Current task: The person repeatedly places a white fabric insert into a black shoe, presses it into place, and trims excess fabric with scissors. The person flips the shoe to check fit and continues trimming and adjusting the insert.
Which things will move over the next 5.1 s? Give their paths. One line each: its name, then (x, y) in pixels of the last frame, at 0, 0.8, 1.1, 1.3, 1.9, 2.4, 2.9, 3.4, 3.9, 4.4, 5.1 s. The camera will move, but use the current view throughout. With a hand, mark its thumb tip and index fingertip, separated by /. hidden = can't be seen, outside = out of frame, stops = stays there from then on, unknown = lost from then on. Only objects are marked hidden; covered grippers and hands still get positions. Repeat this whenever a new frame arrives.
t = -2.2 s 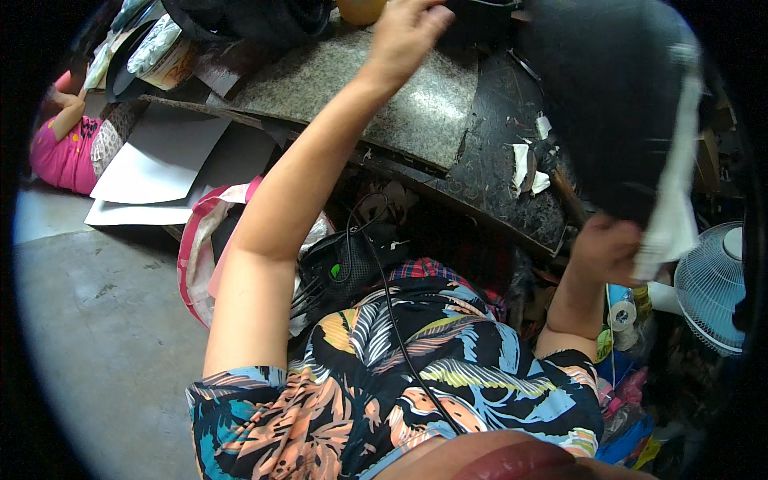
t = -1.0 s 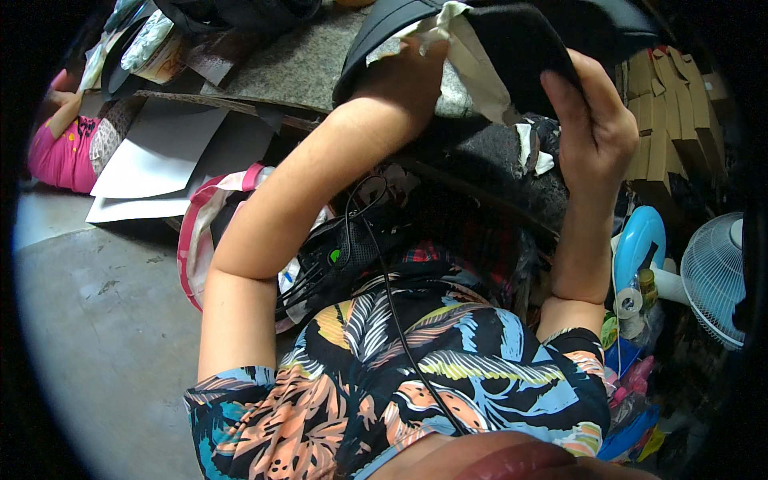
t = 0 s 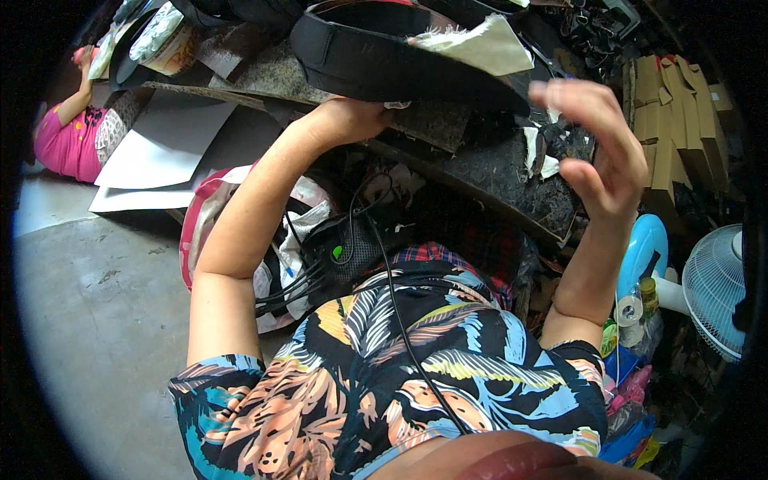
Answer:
black shoe upper: (396, 62) (395, 55) (397, 53) (395, 56) (413, 35) (413, 39) (422, 42) (429, 43) (417, 66) (440, 49) (407, 61)
white fabric insert: (482, 46) (410, 93) (444, 97) (451, 102) (406, 128) (434, 138) (433, 144) (440, 142) (416, 121) (457, 133) (450, 119)
left hand: (394, 103)/(418, 60) (365, 40)/outside (402, 113)/(391, 81) (411, 123)/(412, 114) (399, 73)/(402, 47) (425, 130)/(416, 52) (431, 132)/(414, 53) (435, 130)/(439, 62) (464, 210)/(491, 157) (441, 115)/(443, 57) (378, 90)/(393, 68)
right hand: (540, 174)/(540, 106) (431, 119)/(419, 92) (447, 56)/(430, 41) (453, 57)/(437, 40) (413, 90)/(429, 45) (485, 59)/(489, 48) (442, 74)/(459, 65) (466, 70)/(474, 79) (469, 65)/(479, 71) (493, 51)/(500, 53) (430, 102)/(416, 67)

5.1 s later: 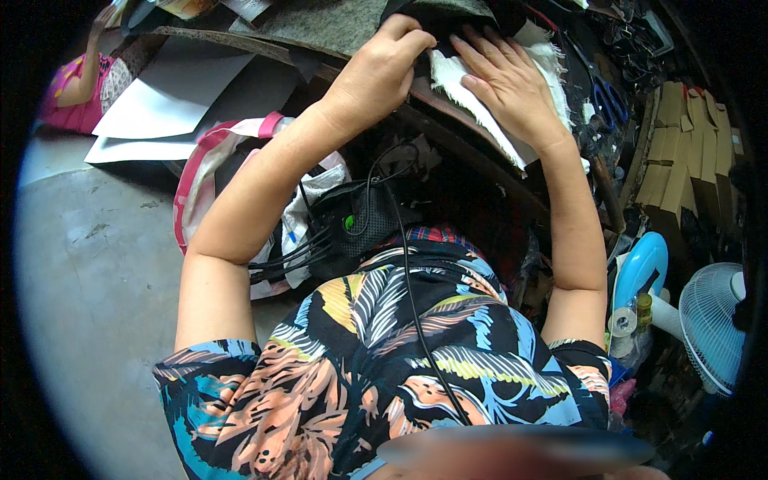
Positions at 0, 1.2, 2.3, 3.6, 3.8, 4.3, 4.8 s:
black shoe upper: (450, 30) (461, 37) (459, 48) (468, 32) (469, 31) (461, 30) (469, 25)
white fabric insert: (486, 98) (511, 92) (514, 102) (500, 102) (502, 101) (522, 90) (520, 90)
left hand: (413, 55)/(435, 35) (448, 55)/(453, 19) (427, 91)/(440, 47) (426, 76)/(466, 66) (425, 83)/(447, 80) (429, 55)/(434, 34) (442, 50)/(438, 41)
right hand: (466, 77)/(456, 39) (486, 65)/(474, 64) (473, 88)/(467, 80) (494, 121)/(474, 97) (505, 106)/(489, 91) (480, 54)/(478, 53) (497, 52)/(488, 55)

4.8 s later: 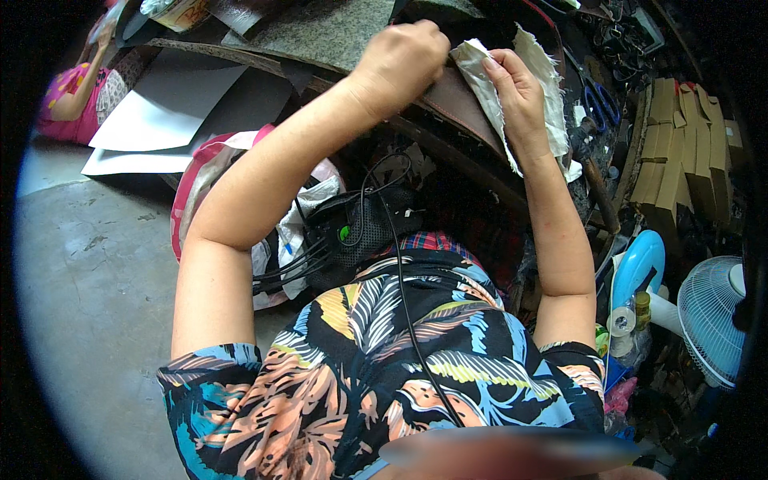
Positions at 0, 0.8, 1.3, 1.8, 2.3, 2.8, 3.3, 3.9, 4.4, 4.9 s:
black shoe upper: (458, 34) (460, 33) (474, 35) stops
white fabric insert: (510, 96) (510, 97) (516, 104) (513, 100) (519, 92) (519, 107) stops
blue-handled scissors: (594, 94) (594, 94) (590, 92) (620, 88) (535, 130) (539, 83) (542, 75) (545, 71) (543, 76) (546, 80)
left hand: (432, 60)/(428, 51) (440, 52)/(434, 42) (446, 54)/(438, 46) (439, 46)/(441, 44) (437, 44)/(434, 44) (441, 38)/(436, 40) (440, 42)/(435, 42) (441, 42)/(444, 38) (439, 44)/(440, 40) (434, 42)/(433, 42)
right hand: (486, 60)/(477, 63) (484, 62)/(476, 63) (599, 89)/(608, 81) (617, 110)/(613, 103) (520, 145)/(548, 149) (558, 103)/(567, 78) (577, 92)/(570, 56) (570, 91)/(572, 59) (568, 96)/(570, 66) (571, 104)/(578, 78)

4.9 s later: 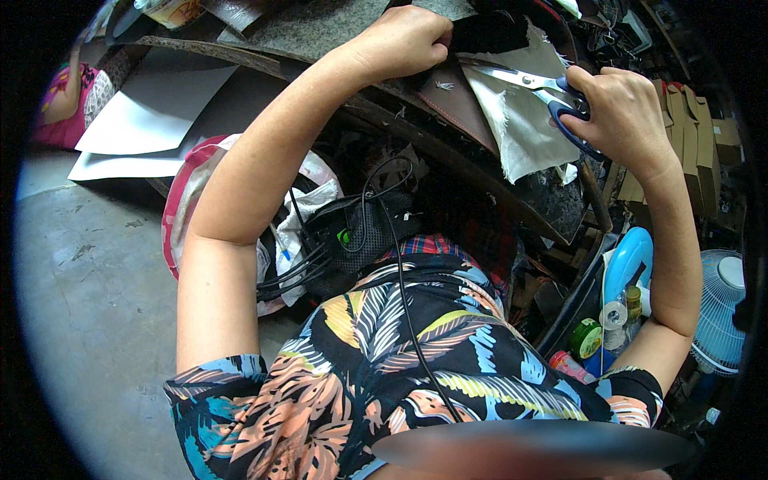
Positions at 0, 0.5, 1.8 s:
right hand: (569, 110)/(577, 86) (565, 102)/(565, 72) (553, 108)/(559, 89)

